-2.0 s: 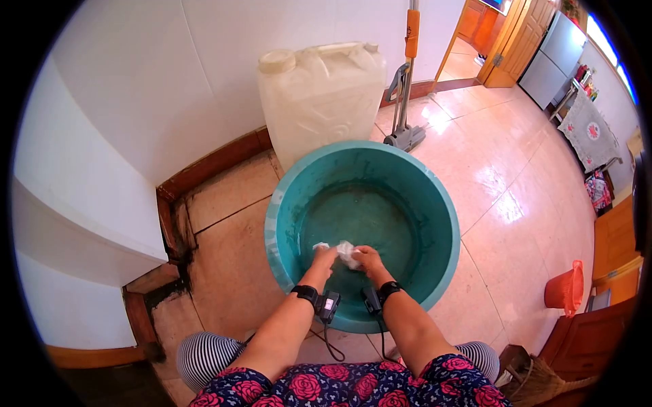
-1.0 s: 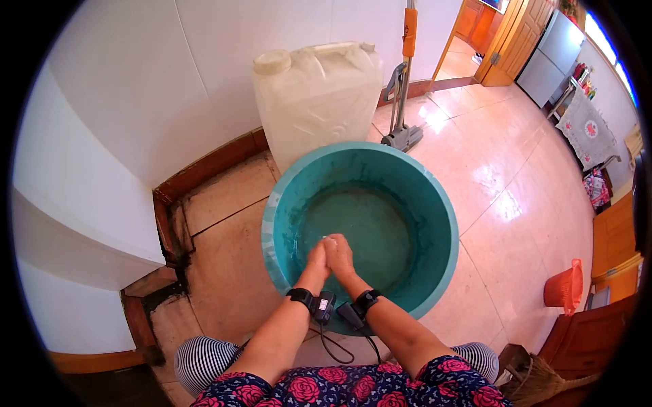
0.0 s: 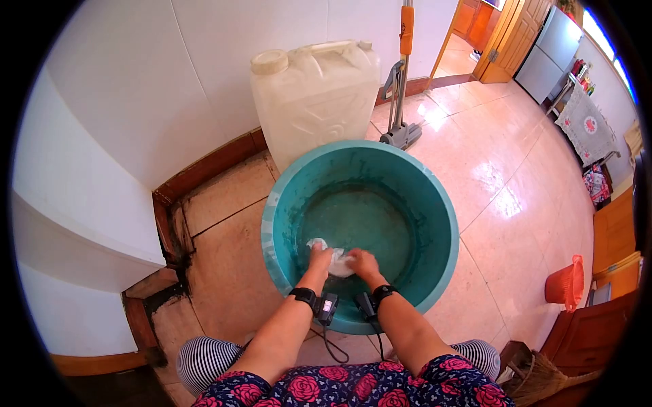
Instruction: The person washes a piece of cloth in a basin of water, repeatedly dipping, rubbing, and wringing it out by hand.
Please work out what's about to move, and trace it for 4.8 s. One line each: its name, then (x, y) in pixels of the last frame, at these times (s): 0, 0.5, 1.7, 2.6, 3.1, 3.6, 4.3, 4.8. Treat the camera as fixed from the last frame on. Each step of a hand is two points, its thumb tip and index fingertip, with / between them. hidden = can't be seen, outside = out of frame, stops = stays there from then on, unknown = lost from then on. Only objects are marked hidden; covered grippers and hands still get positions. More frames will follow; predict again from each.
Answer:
small white cloth: (339, 263) (346, 251) hidden (340, 250) (339, 259) (338, 252) (343, 253) (347, 254)
left hand: (330, 249)/(323, 240) (335, 249)/(328, 243) (329, 236)/(338, 242) (330, 243)/(326, 239) (335, 254)/(333, 247) (337, 249)/(336, 251) (324, 236)/(330, 239) (334, 241)/(340, 248)
right hand: (349, 262)/(351, 253) (360, 252)/(365, 245) (330, 239)/(336, 242) (351, 237)/(356, 234) (345, 260)/(346, 253) (342, 258)/(345, 250) (324, 240)/(326, 238) (357, 240)/(364, 236)

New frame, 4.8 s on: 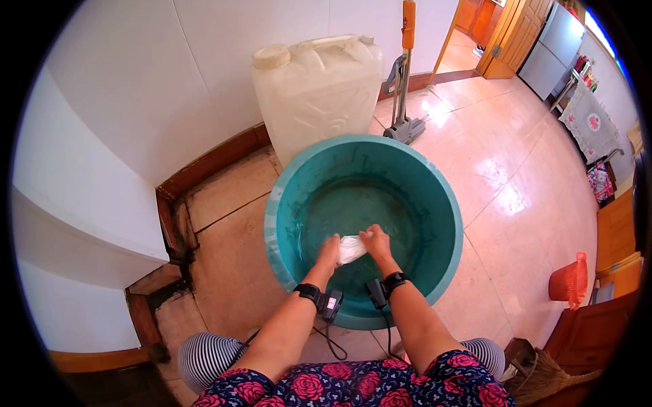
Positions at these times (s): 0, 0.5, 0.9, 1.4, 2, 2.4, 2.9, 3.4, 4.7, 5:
left hand: (338, 235)/(343, 242) (344, 246)/(339, 244) (343, 246)/(335, 245) (335, 241)/(333, 244) (348, 238)/(348, 230) (326, 229)/(340, 231) (310, 225)/(328, 222) (343, 241)/(343, 236) (331, 246)/(327, 241) (335, 245)/(330, 240)
right hand: (361, 235)/(368, 230) (357, 255)/(357, 245) (353, 256)/(355, 246) (346, 248)/(343, 244) (356, 229)/(346, 233) (325, 238)/(330, 240) (329, 235)/(324, 230) (361, 227)/(365, 216) (376, 235)/(380, 228) (366, 250)/(365, 245)

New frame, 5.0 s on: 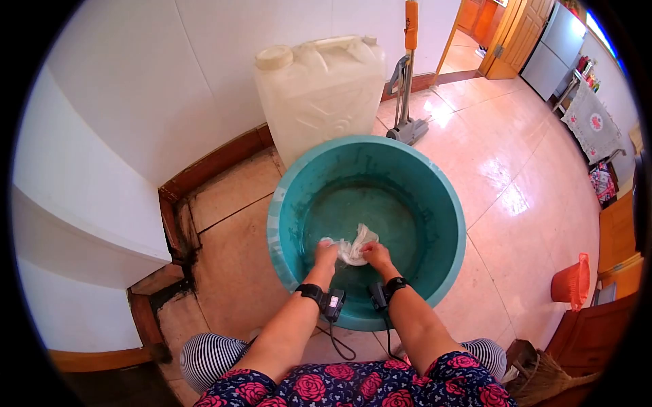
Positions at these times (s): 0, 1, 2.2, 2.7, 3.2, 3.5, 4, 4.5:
left hand: (338, 246)/(332, 241) (335, 248)/(333, 247) (342, 236)/(344, 234) (340, 230)/(351, 230) (325, 225)/(351, 232) (334, 227)/(357, 233) (333, 234)/(334, 238) (330, 236)/(327, 239)
right hand: (369, 251)/(368, 246) (373, 246)/(376, 240) (357, 229)/(347, 232) (346, 231)/(349, 228) (334, 239)/(339, 239) (340, 234)/(346, 242) (352, 235)/(351, 237) (381, 233)/(387, 231)

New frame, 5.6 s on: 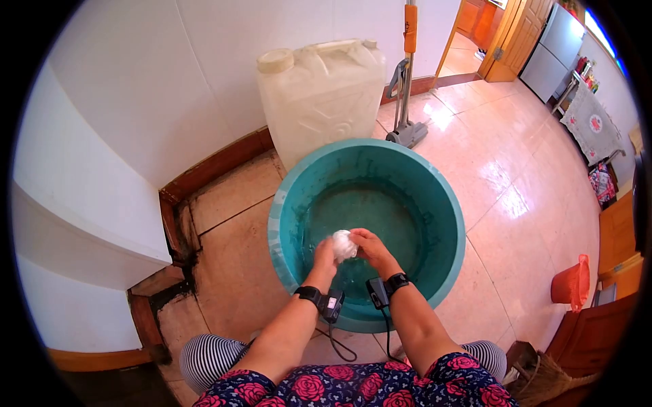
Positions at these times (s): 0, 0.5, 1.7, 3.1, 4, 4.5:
small white cloth: (343, 245) (348, 250) (362, 249) (350, 247) (356, 254) (348, 236)
left hand: (332, 236)/(338, 235) (341, 241)/(346, 242) (341, 251)/(340, 250) (340, 245)/(338, 241) (341, 247)/(335, 241) (327, 235)/(326, 232)
right hand: (354, 233)/(350, 235) (344, 244)/(346, 245) (377, 243)/(381, 236) (354, 266)/(354, 263) (354, 255)/(354, 251) (371, 224)/(371, 224)

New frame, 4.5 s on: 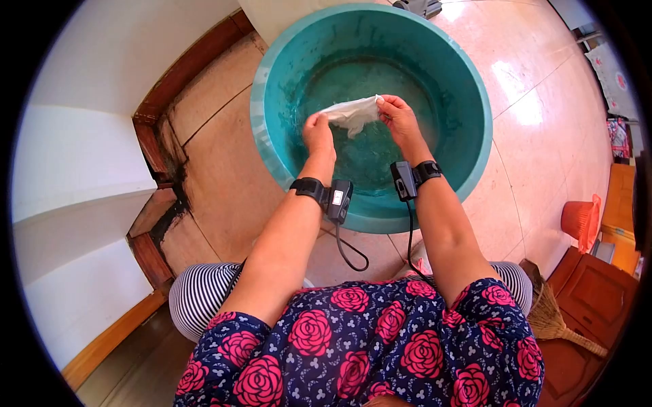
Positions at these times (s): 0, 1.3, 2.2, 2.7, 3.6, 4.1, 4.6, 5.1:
small white cloth: (352, 113) (349, 114) (363, 123) (362, 128) (337, 114) (349, 102) (347, 105) (347, 108)
left hand: (326, 113)/(324, 110) (329, 97)/(327, 97) (340, 124)/(337, 120) (335, 120)/(330, 121) (312, 92)/(324, 90) (331, 86)/(351, 84) (329, 92)/(346, 94) (329, 93)/(346, 97)
right hand: (381, 99)/(381, 99) (378, 117)/(374, 110) (377, 142)/(373, 126) (369, 129)/(369, 120) (333, 109)/(324, 98) (344, 96)/(342, 92) (343, 98)/(339, 98) (341, 99)/(339, 97)

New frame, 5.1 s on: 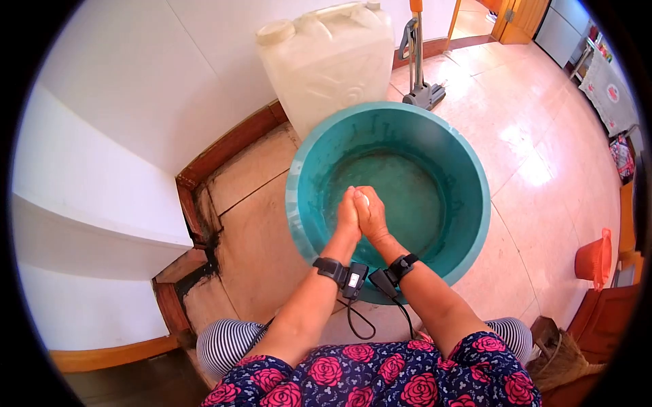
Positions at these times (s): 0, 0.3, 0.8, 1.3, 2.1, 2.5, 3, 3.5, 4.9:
small white cloth: (364, 200) (377, 194) (369, 196) (361, 204) (359, 181) (355, 187) (361, 189) (358, 184) (346, 173)
left hand: (350, 187)/(363, 191) (359, 181)/(371, 185) (352, 183)/(366, 189) (352, 181)/(365, 185) (321, 165)/(325, 165) (341, 171)/(336, 163) (341, 157)/(329, 140) (323, 156)/(332, 151) (320, 167)/(340, 157)
right hand: (359, 194)/(358, 192) (370, 185)/(363, 185) (364, 188)/(356, 186) (362, 184)/(352, 183) (384, 162)/(366, 164) (371, 175)/(362, 171) (379, 164)/(362, 165) (398, 153)/(396, 150) (346, 185)/(343, 179)

